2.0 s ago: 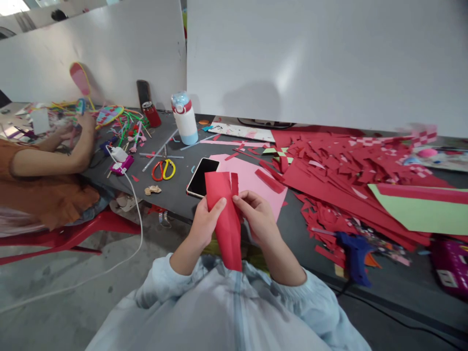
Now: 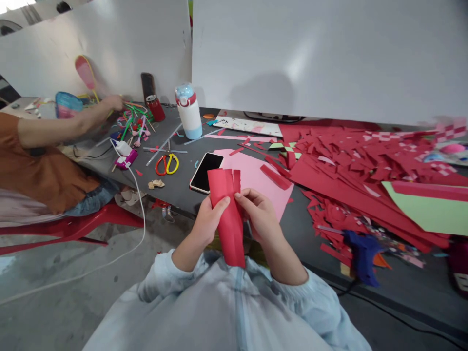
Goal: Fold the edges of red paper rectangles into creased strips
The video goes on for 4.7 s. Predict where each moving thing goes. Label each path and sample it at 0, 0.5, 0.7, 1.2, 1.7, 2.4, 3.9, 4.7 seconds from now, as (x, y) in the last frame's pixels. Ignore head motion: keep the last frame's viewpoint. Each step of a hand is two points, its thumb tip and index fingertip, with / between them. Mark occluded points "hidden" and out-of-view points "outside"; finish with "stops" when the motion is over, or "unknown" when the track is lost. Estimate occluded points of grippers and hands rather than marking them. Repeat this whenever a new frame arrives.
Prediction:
red paper rectangle: (228, 214) (230, 214) (231, 213) (249, 208) (254, 210) (249, 212) (251, 221) (246, 218)
narrow red paper strip: (238, 191) (239, 191) (240, 188) (261, 180) (264, 182) (257, 184) (261, 190) (254, 188)
left hand: (233, 196)/(229, 196) (235, 196)/(229, 197) (236, 193)/(232, 195) (256, 186)/(248, 185) (265, 190)/(254, 186) (259, 192)/(247, 189) (260, 200)/(250, 194) (254, 197)/(244, 193)
right hand: (235, 193)/(239, 200) (236, 192)/(240, 199) (238, 190)/(242, 198) (259, 181)/(259, 192) (265, 183)/(262, 193) (257, 185)/(256, 195) (261, 192)/(260, 200) (253, 189)/(254, 198)

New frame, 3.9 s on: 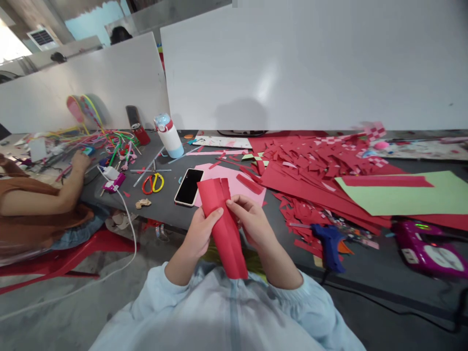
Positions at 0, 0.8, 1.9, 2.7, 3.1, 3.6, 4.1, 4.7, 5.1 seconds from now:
red paper rectangle: (223, 227) (220, 225) (221, 225) (215, 235) (213, 245) (217, 250) (221, 239) (224, 244) (225, 253)
narrow red paper strip: (228, 199) (223, 198) (226, 198) (218, 209) (216, 218) (220, 223) (227, 213) (234, 226) (237, 241)
left hand: (226, 208)/(223, 204) (222, 206)/(219, 204) (224, 206)/(222, 205) (216, 218)/(215, 215) (216, 227)/(214, 224) (219, 232)/(218, 228) (224, 221)/(223, 218) (231, 235)/(225, 230) (232, 242)/(227, 237)
right hand: (225, 201)/(231, 208) (220, 199)/(226, 207) (223, 200)/(228, 207) (216, 212)/(221, 218) (214, 221)/(221, 226) (218, 226)/(223, 230) (225, 215)/(230, 221) (234, 227)/(236, 231) (235, 245)/(239, 246)

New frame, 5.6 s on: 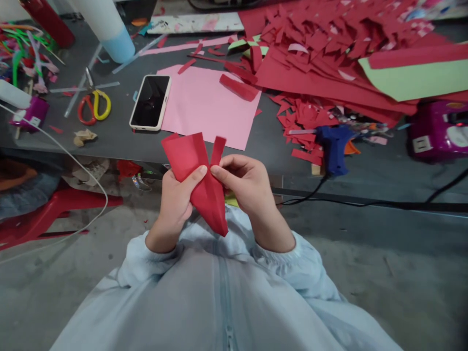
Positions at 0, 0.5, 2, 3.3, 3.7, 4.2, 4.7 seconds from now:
red paper rectangle: (199, 181) (202, 179) (203, 176) (206, 173) (205, 171) (202, 167) (201, 167)
narrow red paper strip: (216, 164) (215, 163) (215, 156) (219, 149) (222, 148) (213, 145) (220, 149)
right hand: (210, 168)/(215, 174) (213, 167)/(216, 171) (214, 163)/(216, 165) (220, 161)/(223, 165) (219, 161)/(221, 163) (218, 165)/(220, 167) (218, 165)/(220, 165)

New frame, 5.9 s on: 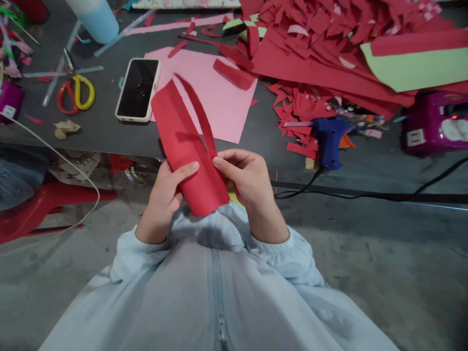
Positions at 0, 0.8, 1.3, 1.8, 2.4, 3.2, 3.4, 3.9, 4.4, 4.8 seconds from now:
red paper rectangle: (187, 151) (180, 146) (176, 144) (176, 145) (182, 140) (166, 130) (165, 131) (157, 122) (156, 125) (151, 128)
narrow red paper strip: (203, 119) (205, 110) (197, 120) (205, 133) (209, 135) (205, 137) (206, 138) (203, 137) stops

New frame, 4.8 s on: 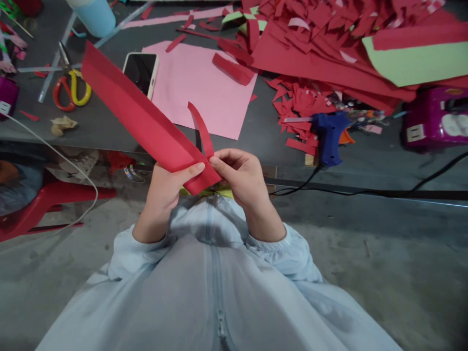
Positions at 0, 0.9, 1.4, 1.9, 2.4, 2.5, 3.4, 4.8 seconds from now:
red paper rectangle: (148, 123) (139, 119) (134, 118) (133, 121) (139, 124) (146, 119) (159, 121) (219, 136)
narrow red paper strip: (203, 130) (204, 128) (203, 130) (199, 130) (200, 127) (213, 114) (249, 57) (254, 61)
left hand: (207, 165)/(192, 157) (201, 161)/(185, 155) (198, 159)/(181, 151) (197, 158)/(179, 149) (194, 156)/(176, 148) (193, 156)/(177, 146) (195, 156)/(182, 145) (165, 156)/(152, 145)
right hand: (209, 157)/(210, 163) (210, 158)/(211, 164) (210, 161)/(211, 165) (211, 160)/(212, 164) (218, 157)/(220, 152) (242, 141)/(244, 133) (246, 107)/(239, 104) (227, 148)/(216, 150)

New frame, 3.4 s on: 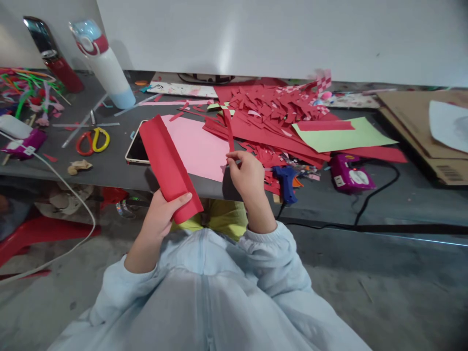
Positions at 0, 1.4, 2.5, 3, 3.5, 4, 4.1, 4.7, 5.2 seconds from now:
red paper rectangle: (170, 169) (212, 180) (213, 177) (214, 178) (215, 177) (215, 177) (214, 177) (216, 172) (233, 182)
left hand: (194, 195)/(184, 186) (170, 194)/(161, 185) (187, 198)/(188, 186) (178, 196)/(182, 187) (182, 197)/(187, 190) (182, 199)/(187, 193) (183, 199)/(188, 194) (183, 198)/(189, 196) (221, 225)/(221, 219)
right hand: (230, 161)/(226, 158) (218, 189)/(210, 190) (245, 199)/(248, 188) (244, 199)/(247, 189) (234, 201)/(237, 191) (208, 198)/(205, 194) (209, 196)/(205, 195) (226, 189)/(230, 193) (244, 182)/(246, 194)

